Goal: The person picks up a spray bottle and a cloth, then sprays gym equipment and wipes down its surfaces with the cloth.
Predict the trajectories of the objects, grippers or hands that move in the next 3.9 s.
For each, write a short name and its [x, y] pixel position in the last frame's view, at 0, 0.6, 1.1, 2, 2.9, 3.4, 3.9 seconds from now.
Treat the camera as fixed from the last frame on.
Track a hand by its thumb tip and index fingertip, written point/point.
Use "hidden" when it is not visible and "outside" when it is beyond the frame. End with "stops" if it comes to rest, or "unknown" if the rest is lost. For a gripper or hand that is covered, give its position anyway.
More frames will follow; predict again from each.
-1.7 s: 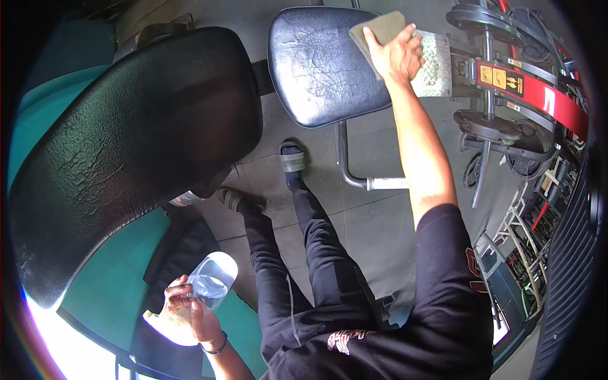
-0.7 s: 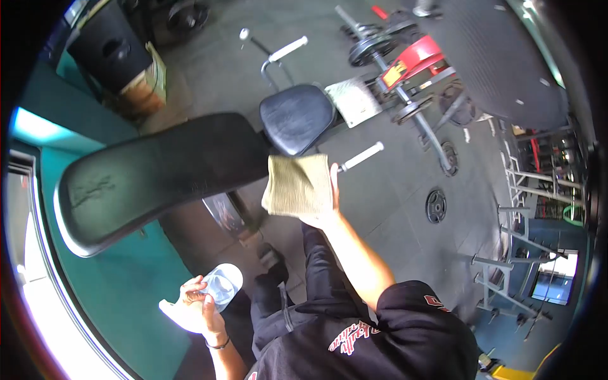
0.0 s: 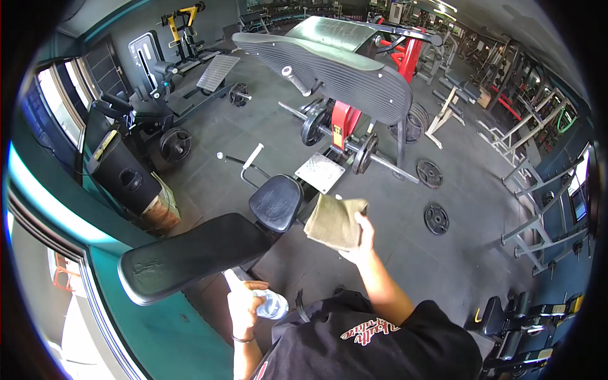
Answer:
clear spray bottle with white trigger: [258, 298] [362, 220] [387, 175] [453, 129] [437, 124] [433, 122] [437, 114]
olive green cloth: [335, 222] [376, 175] [388, 166] [418, 135] [397, 112] [387, 106] [389, 81]
left hand: [262, 302]/[264, 302] [359, 207]/[360, 217] [389, 174]/[379, 164] [450, 129]/[444, 122] [433, 121]/[430, 119] [430, 122]/[425, 118] [434, 114]/[430, 110]
right hand: [357, 213]/[339, 207] [385, 164]/[371, 169] [394, 155]/[382, 161] [417, 124]/[410, 132] [394, 102]/[389, 111] [383, 96]/[378, 104] [397, 93]/[383, 75]

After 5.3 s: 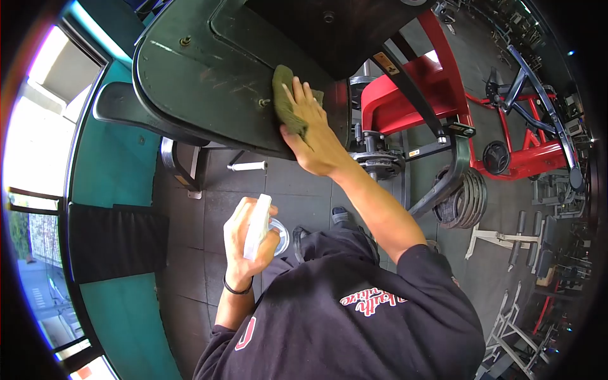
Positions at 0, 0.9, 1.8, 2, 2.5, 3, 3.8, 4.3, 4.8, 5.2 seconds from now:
clear spray bottle with white trigger: [265, 234] [266, 223] [260, 246] [239, 244] [198, 232] [205, 227] [241, 215] [238, 230] [228, 227] [222, 226]
olive green cloth: [293, 100] [297, 103] [249, 88] outside [215, 56] [224, 52] [284, 106] [267, 88] [263, 81] [260, 80]
left hand: [272, 234]/[273, 209] [271, 221]/[266, 200] [260, 244]/[244, 227] [242, 242]/[229, 224] [202, 233]/[200, 213] [210, 228]/[208, 211] [246, 211]/[237, 193] [239, 229]/[225, 209] [227, 226]/[217, 211] [221, 222]/[207, 207]
right hand: [281, 135]/[286, 86] [296, 127]/[287, 93] [286, 45]/[266, 41] outside [205, 98]/[217, 42] [211, 96]/[225, 44] [299, 131]/[279, 89] [279, 120]/[254, 91] [285, 113]/[248, 86] [282, 108]/[243, 83]

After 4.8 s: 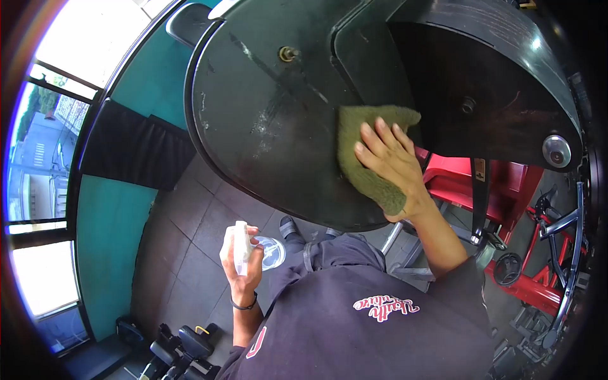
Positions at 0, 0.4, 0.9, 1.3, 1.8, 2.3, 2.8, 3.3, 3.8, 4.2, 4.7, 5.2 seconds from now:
clear spray bottle with white trigger: [256, 251] [250, 244] [251, 236] [243, 225] [228, 224] [247, 230] [264, 236] [263, 242] [274, 245] [278, 245] [290, 245] [297, 242]
olive green cloth: [374, 152] [372, 149] [372, 142] [306, 168] [294, 158] [378, 229] [377, 222] [405, 224] [410, 211] [395, 214] [391, 225] [422, 197]
left hand: [255, 248]/[253, 230] [251, 238]/[244, 218] [259, 230]/[248, 207] [244, 218]/[242, 203] [229, 215]/[231, 202] [249, 222]/[252, 207] [267, 231]/[272, 213] [263, 236]/[267, 223] [272, 240]/[275, 226] [277, 237]/[278, 225] [291, 240]/[291, 228] [299, 236]/[300, 223]
right hand: [375, 210]/[354, 143] [375, 201]/[350, 137] [380, 191]/[356, 131] [286, 238]/[295, 141] [258, 224]/[291, 121] [343, 253]/[380, 216] [342, 249]/[382, 212] [391, 238]/[408, 219] [402, 231]/[407, 210] [380, 241]/[392, 210] [373, 253]/[386, 220] [411, 210]/[421, 192]

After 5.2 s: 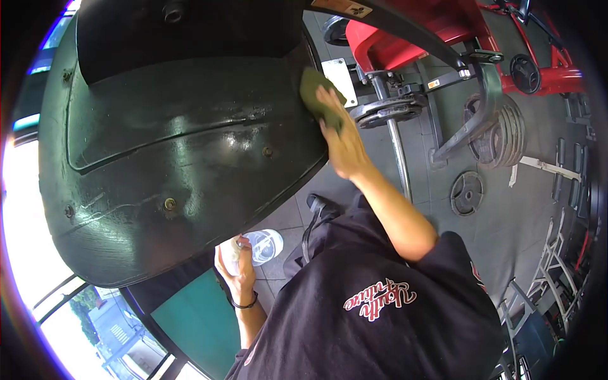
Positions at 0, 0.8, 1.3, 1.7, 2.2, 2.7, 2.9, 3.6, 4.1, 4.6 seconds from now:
clear spray bottle with white trigger: [249, 250] [259, 246] [258, 252] [256, 259] [240, 253] [224, 247] [203, 240] [177, 246] [146, 214] [114, 160]
olive green cloth: [321, 98] [313, 101] [258, 80] [71, 147] [121, 122] [34, 173] [39, 192] [37, 172] [42, 84] [38, 180]
left hand: [244, 245]/[238, 233] [252, 238]/[246, 231] [251, 245]/[243, 238] [255, 244]/[240, 240] [236, 235]/[235, 229] [212, 235]/[211, 231] [198, 230]/[193, 223] [177, 243]/[172, 235] [145, 210]/[140, 202] [114, 158]/[114, 147]
right hand: [321, 123]/[319, 94] [316, 133]/[302, 101] [277, 123]/[242, 87] [116, 163]/[62, 164] [159, 161]/[104, 143] [60, 204]/[32, 187] [65, 203]/[39, 213] [24, 182]/[32, 162] unknown

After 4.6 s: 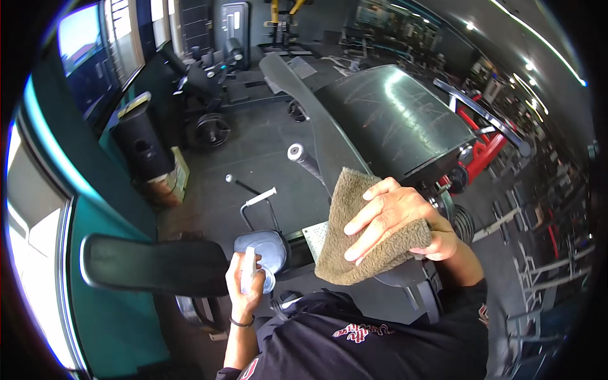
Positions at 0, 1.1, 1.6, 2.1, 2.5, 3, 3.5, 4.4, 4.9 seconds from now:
clear spray bottle with white trigger: [255, 275] [318, 353] [478, 322] [467, 256] [451, 253] [448, 260] [453, 263] [448, 275] [448, 275]
olive green cloth: [366, 230] [418, 370] [499, 333] [504, 287] [479, 245] [465, 218] [451, 227] [444, 157] [448, 152]
left hand: [259, 273]/[258, 261] [340, 364]/[332, 314] [474, 312]/[488, 290] [467, 242]/[464, 241] [450, 238]/[443, 240] [446, 245]/[441, 246] [453, 253]/[449, 249] [449, 268]/[446, 263] [448, 269]/[446, 264]
right hand: [412, 256]/[365, 249] outside [520, 327]/[494, 339] [515, 282]/[499, 287] [487, 229]/[474, 233] [472, 200]/[465, 202] [462, 213]/[453, 212] [431, 175]/[442, 147] [432, 174]/[453, 141]

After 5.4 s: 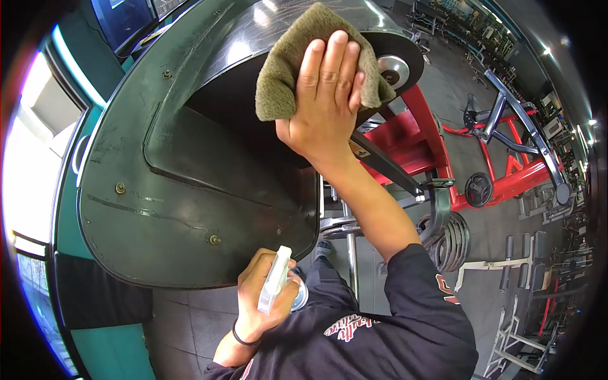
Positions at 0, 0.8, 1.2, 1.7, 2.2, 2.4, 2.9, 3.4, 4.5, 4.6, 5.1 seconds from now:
olive green cloth: [318, 63] [338, 121] [287, 90] [219, 101] [256, 123] [259, 87] [295, 107] [254, 126] [332, 116] [314, 151] [320, 145]
right hand: [284, 89]/[315, 40] [311, 144]/[310, 112] [312, 119]/[258, 89] [227, 142]/[187, 107] [259, 143]/[240, 111] [252, 115]/[244, 73] [293, 131]/[274, 98] [265, 159]/[234, 126] [314, 147]/[303, 108] [315, 173]/[293, 147] [315, 166]/[300, 139]

